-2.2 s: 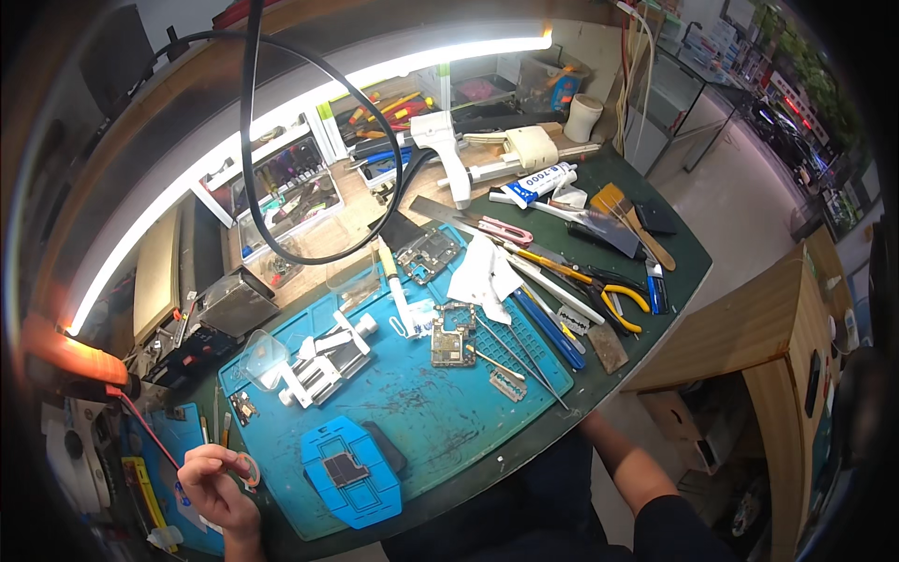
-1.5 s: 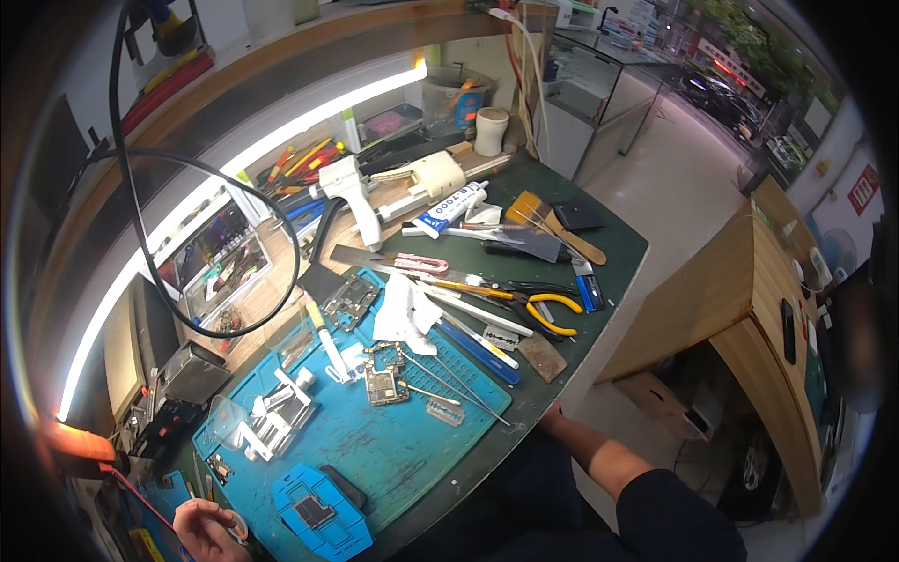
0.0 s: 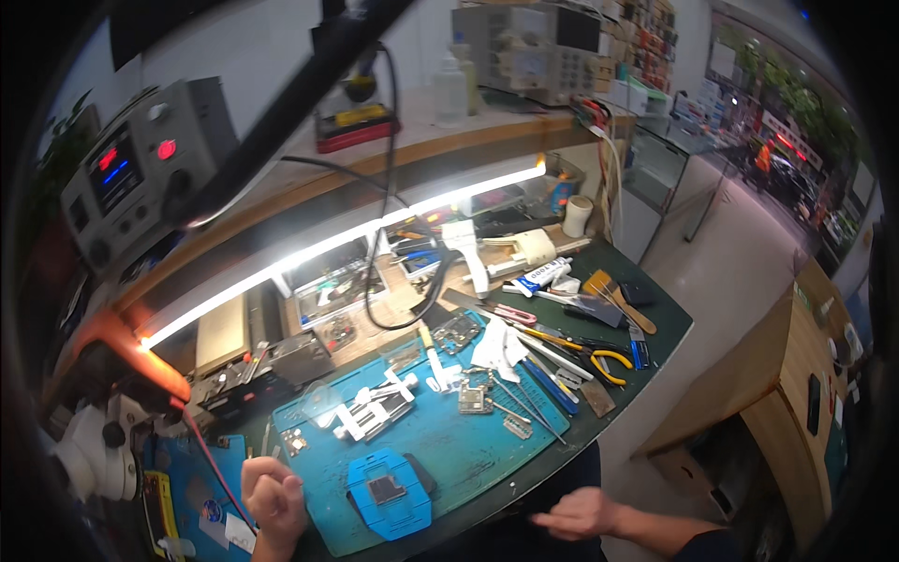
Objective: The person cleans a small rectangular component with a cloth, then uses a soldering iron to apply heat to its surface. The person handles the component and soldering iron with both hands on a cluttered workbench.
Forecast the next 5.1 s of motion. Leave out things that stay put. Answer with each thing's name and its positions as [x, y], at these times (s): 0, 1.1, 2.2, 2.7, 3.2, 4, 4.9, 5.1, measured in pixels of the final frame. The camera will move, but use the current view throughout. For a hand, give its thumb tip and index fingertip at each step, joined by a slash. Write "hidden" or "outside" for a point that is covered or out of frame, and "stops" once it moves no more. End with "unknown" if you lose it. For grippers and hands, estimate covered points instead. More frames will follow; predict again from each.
blue and yellow soldering iron: hidden [578, 134] [535, 450] [538, 447] [541, 445] [541, 442] [389, 449] [405, 442]
left hand: [292, 474]/[286, 489] [327, 471]/[311, 449] [145, 207]/[143, 126] [129, 180]/[158, 99] unknown
right hand: [550, 523]/[533, 518] [577, 118]/[554, 125] [519, 453]/[521, 438] [525, 452]/[525, 433] [534, 452]/[531, 431] [545, 444]/[538, 423] [411, 488]/[382, 471] [417, 485]/[392, 463]

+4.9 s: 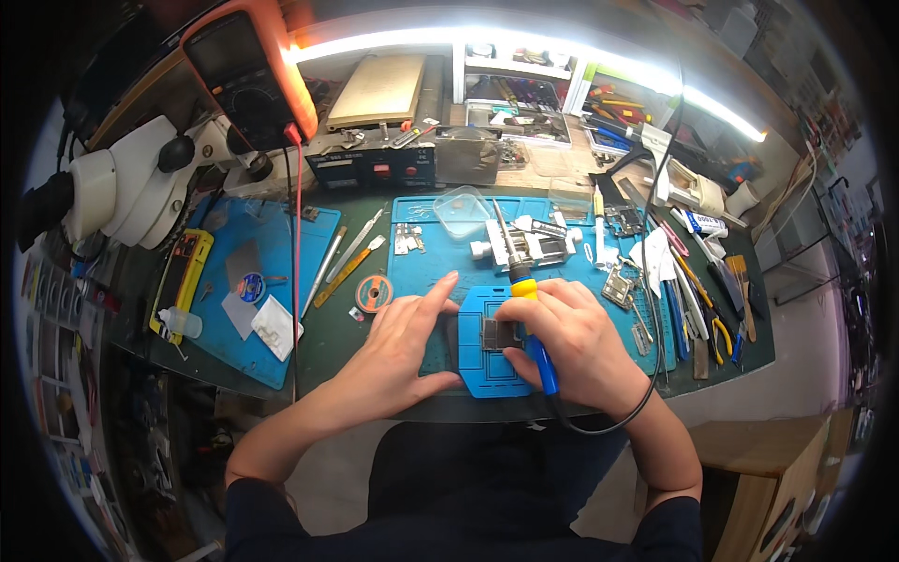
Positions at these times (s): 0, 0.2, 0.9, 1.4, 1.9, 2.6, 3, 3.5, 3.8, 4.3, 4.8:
blue and yellow soldering iron: [524, 292] [554, 293] [589, 328] [593, 339] [608, 334] [601, 342] [599, 341] [613, 330] [526, 336] [616, 383] [623, 391]
small black circuit board: [499, 334] [515, 333] [552, 356] [550, 359] [565, 349] [560, 358] [556, 353] [569, 346] [500, 359] [504, 351] [503, 349]
blue octagonal board fixture: [489, 344] [492, 341] [395, 378] [57, 285] [145, 56] [133, 62] hidden hidden hidden hidden hidden
folded white cloth: [277, 327] [277, 327] [277, 327] [277, 327] [277, 327] [278, 327] [240, 326] [516, 350] [486, 359] [506, 351] [504, 348]
left hand: [454, 383]/[453, 276] [454, 379]/[455, 280] [370, 425]/[341, 327] [76, 312]/[53, 290] [141, 62]/[116, 65] [253, 358]/[266, 340] [224, 339]/[230, 327] [490, 367]/[496, 328] [474, 390]/[482, 319] [465, 374]/[494, 303] [458, 364]/[487, 307]
right hand: [516, 348]/[507, 313] [531, 348]/[529, 308] [560, 375]/[567, 338] [558, 369]/[562, 341] [568, 366]/[582, 336] [563, 373]/[573, 343] [561, 368]/[574, 335] [576, 362]/[583, 318] [523, 374]/[499, 329] [617, 411]/[608, 355] [634, 375]/[609, 380]

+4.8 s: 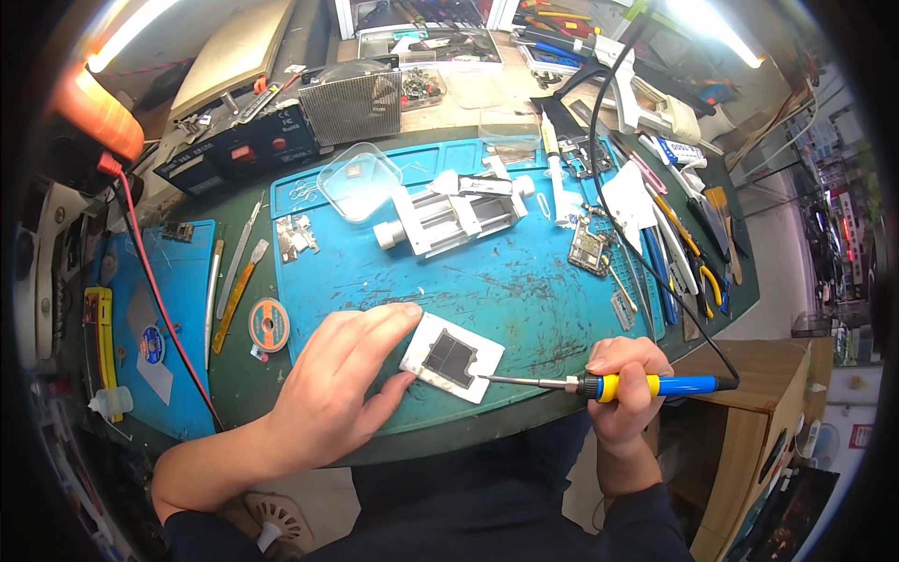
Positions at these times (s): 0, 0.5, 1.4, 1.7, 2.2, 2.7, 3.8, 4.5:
blue and yellow soldering iron: [612, 388] [619, 385] [605, 376] [599, 374] [603, 374] [602, 370] [606, 394] [617, 391]
left hand: [400, 378]/[417, 312] [389, 363]/[400, 302] [370, 388]/[358, 386] [375, 382]/[377, 384] [388, 384]/[372, 377] [395, 389]/[378, 384] [378, 363]/[389, 333] [424, 456]/[427, 417]
right hand: [626, 370]/[593, 372] [622, 369]/[611, 364] [604, 360]/[597, 355] [595, 361]/[592, 350] [601, 353]/[598, 339] [608, 351]/[592, 340] [614, 375]/[604, 379] [628, 369]/[612, 375]

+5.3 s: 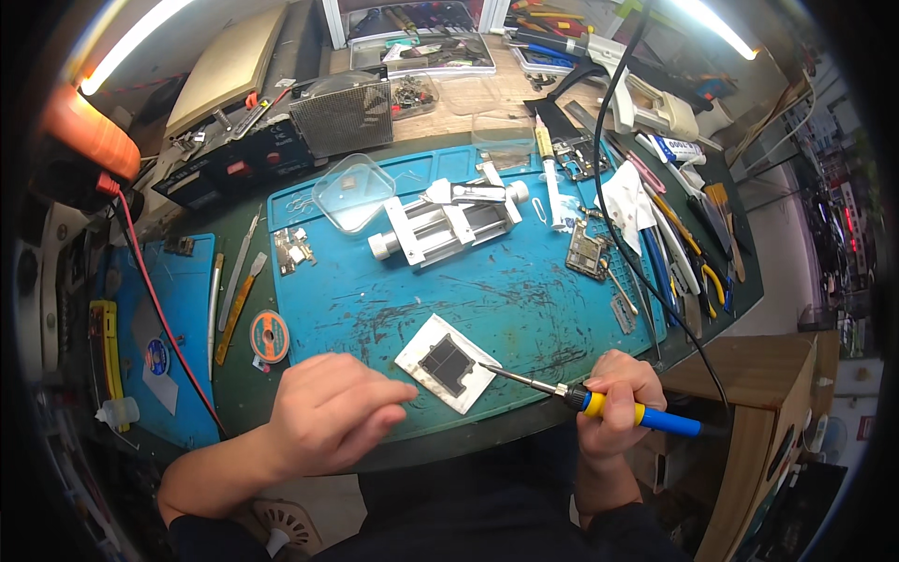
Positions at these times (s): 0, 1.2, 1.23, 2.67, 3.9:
left hand: [406, 411]/[408, 393] [398, 388]/[406, 371] stops

